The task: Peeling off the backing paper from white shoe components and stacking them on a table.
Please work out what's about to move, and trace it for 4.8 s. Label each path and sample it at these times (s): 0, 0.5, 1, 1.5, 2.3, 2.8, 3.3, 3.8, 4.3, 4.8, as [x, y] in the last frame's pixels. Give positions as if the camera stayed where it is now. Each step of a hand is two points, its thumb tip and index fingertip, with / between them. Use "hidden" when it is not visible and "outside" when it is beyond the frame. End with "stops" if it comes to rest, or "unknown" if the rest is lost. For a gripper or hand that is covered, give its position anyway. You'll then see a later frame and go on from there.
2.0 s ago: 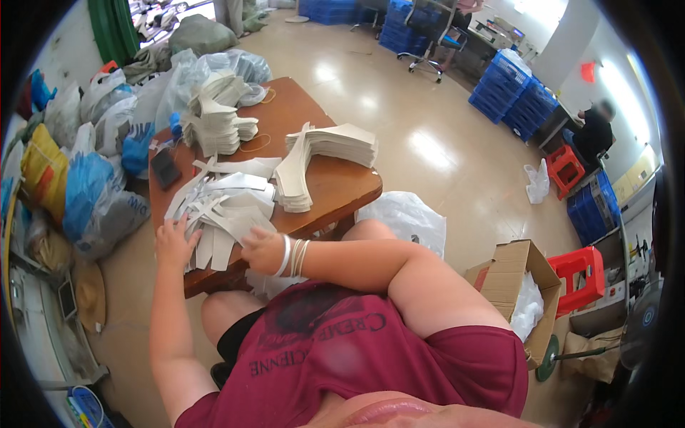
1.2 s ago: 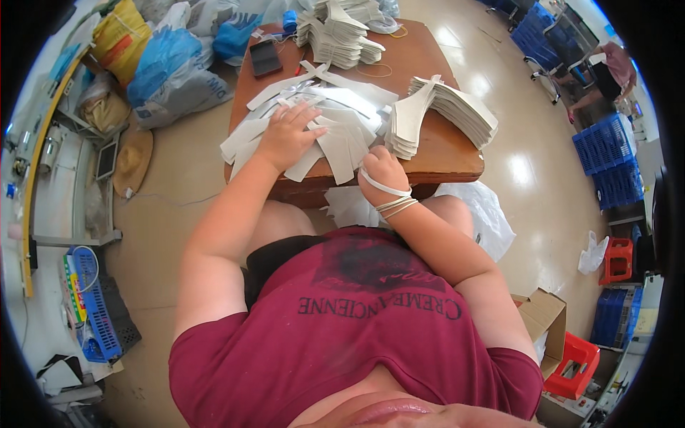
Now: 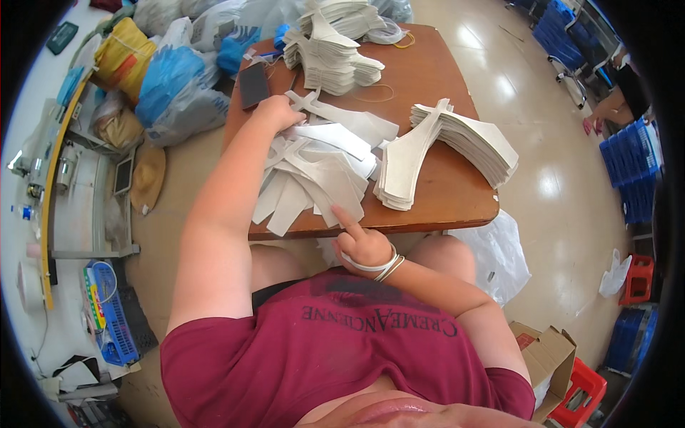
bunch of white backing papers: [326, 251] [329, 248] [330, 251] [328, 253] [293, 286] [311, 289] [323, 287] [352, 269] [350, 252] [352, 257]
small bunch of white shoe components: [323, 111] [333, 108] [301, 60] [201, 121] [282, 251] [302, 266] [267, 266] [279, 192] [300, 156] [311, 156]
left hand: [299, 113]/[290, 104] [304, 111]/[303, 98] [277, 56]/[278, 39] [182, 100]/[189, 63] [246, 209]/[260, 153] [258, 275]/[270, 241] [231, 283]/[240, 221] [238, 222]/[252, 190] [270, 178]/[269, 151] [276, 165]/[276, 143]
right hand: [338, 244]/[349, 245] [337, 243]/[352, 245] [336, 242]/[350, 244] [337, 241]/[350, 241] [320, 281]/[332, 250] [334, 286]/[354, 256] [347, 279]/[362, 254] [347, 222]/[364, 207] [342, 185]/[355, 179] [358, 256]/[370, 253]

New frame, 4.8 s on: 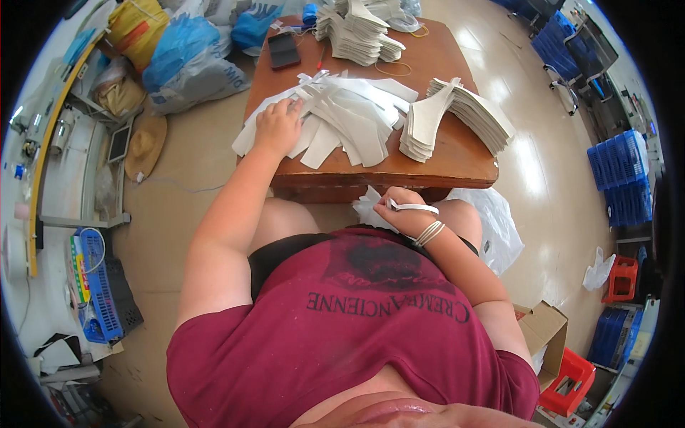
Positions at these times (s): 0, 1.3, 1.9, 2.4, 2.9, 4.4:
bunch of white backing papers: [369, 209] hidden hidden [362, 210] [359, 207] [349, 215]
left hand: [299, 122]/[301, 101] [296, 47]/[264, 36] [295, 45]/[268, 32] [305, 108]/[298, 92] [323, 108]/[321, 106] [358, 135]/[358, 126]

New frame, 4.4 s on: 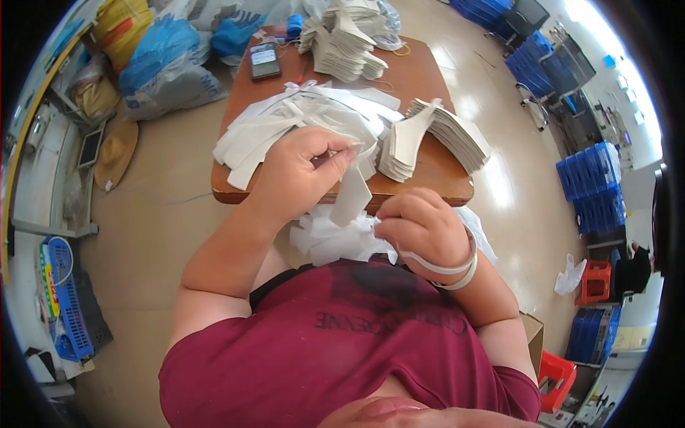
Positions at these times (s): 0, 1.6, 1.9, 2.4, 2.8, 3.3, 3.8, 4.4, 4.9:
bunch of white backing papers: [337, 238] [383, 253] [381, 255] [384, 254] [379, 258] [386, 256] [382, 256] [371, 252] [368, 256]
white cross-strap shoe component: [351, 184] [384, 219] [385, 214] [390, 219] [389, 219] [390, 227] [394, 221] [384, 200] [366, 194]
left hand: [348, 155]/[348, 146] [378, 224]/[393, 214] [375, 231]/[385, 221] [378, 228]/[393, 215] [369, 231]/[385, 224] [374, 230]/[392, 220] [383, 222]/[395, 213] [381, 204]/[387, 197] [358, 164]/[364, 176]
right hand: [395, 240]/[382, 230] [399, 221]/[401, 213] [398, 226]/[402, 208] [404, 227]/[412, 211] [399, 234]/[404, 201] [404, 245]/[411, 237] [398, 236]/[403, 222] [400, 227]/[401, 220] [404, 248]/[409, 250]

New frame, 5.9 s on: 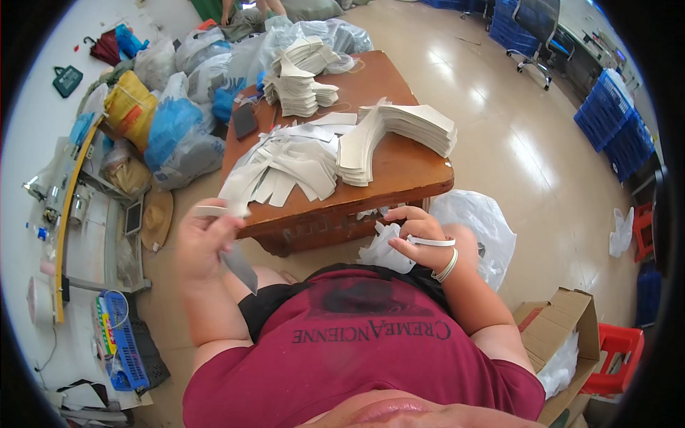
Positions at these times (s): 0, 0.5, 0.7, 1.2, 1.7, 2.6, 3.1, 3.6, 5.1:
bunch of white backing papers: [385, 250] [386, 263] [386, 265] [399, 261] [413, 239] [432, 191] [384, 231] [348, 248] [324, 262]
white cross-strap shoe component: [233, 223] [348, 234] [350, 230] [345, 229] [368, 183] [389, 109] [377, 110] stops
white cross-strap shoe component: hidden hidden hidden hidden hidden hidden hidden [285, 161] [290, 211]
left hand: [225, 216]/[225, 202] [337, 240]/[345, 229] [329, 227]/[340, 217] [311, 236]/[319, 207] [328, 200]/[345, 186] [368, 132]/[371, 118] [328, 117]/[324, 106] [276, 162]/[265, 153] [287, 218]/[287, 212]
right hand: [392, 246]/[405, 243] [378, 250]/[392, 246] [373, 258]/[388, 250] [418, 245]/[433, 245] [447, 206]/[460, 211] [441, 122]/[445, 116] [390, 226]/[403, 221] [377, 245]/[374, 244] [338, 289]/[332, 288]

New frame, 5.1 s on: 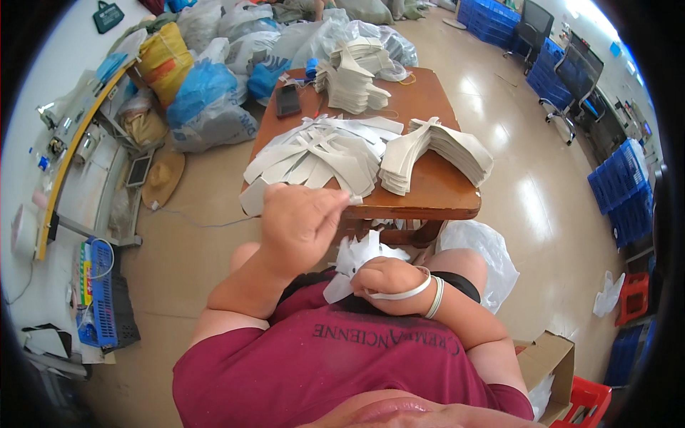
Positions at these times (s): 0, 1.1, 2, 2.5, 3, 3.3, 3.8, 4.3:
bunch of white backing papers: [359, 258] [379, 256] [375, 257] [369, 257] [370, 258] [370, 259] [370, 254] [364, 250]
white cross-strap shoe component: [348, 199] [367, 244] [374, 236] [370, 234] [373, 236] [373, 235] [368, 236] [346, 211]
left hand: [342, 206]/[346, 200] [364, 253]/[375, 247] [373, 242]/[372, 238] [368, 233]/[370, 232] [370, 235]/[372, 235] [372, 236]/[374, 235] [367, 230]/[366, 232] [314, 182]/[320, 183]
right hand: [365, 288]/[362, 285] [388, 255]/[388, 241] [384, 248]/[385, 236] [379, 248]/[379, 240] [380, 254]/[380, 246] [383, 246]/[383, 238] [382, 255]/[389, 248] [370, 277]/[381, 274]

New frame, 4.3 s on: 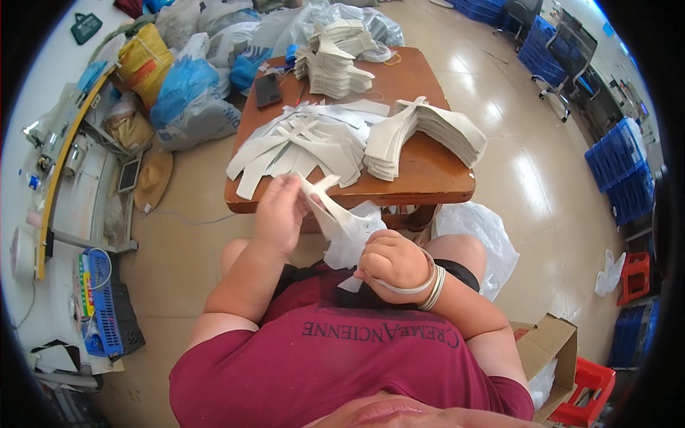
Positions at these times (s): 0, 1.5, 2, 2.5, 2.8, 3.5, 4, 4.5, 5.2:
bunch of white backing papers: [351, 244] [413, 251] [448, 209] [446, 190] [434, 209] [366, 248] [366, 248] [367, 247] [381, 248]
white cross-strap shoe component: [330, 203] [371, 190] [422, 106] [424, 109] [416, 107] stops
white cross-strap shoe component: hidden hidden hidden hidden hidden [298, 139] [303, 134] [293, 126] [371, 243]
left hand: [295, 175]/[302, 176] [343, 189]/[351, 173] [398, 105]/[403, 104] [402, 114]/[400, 110] [372, 107]/[374, 103] [289, 138]/[284, 129] [289, 131]/[285, 118] [274, 107]/[272, 105] [371, 235]/[374, 226]
right hand: [359, 272]/[370, 269] [438, 239]/[451, 244] [483, 140]/[484, 147] [481, 134]/[481, 138] [442, 197]/[451, 203] [379, 267]/[395, 263] [379, 271]/[393, 267] [394, 257]/[391, 253] [393, 246]/[386, 239]

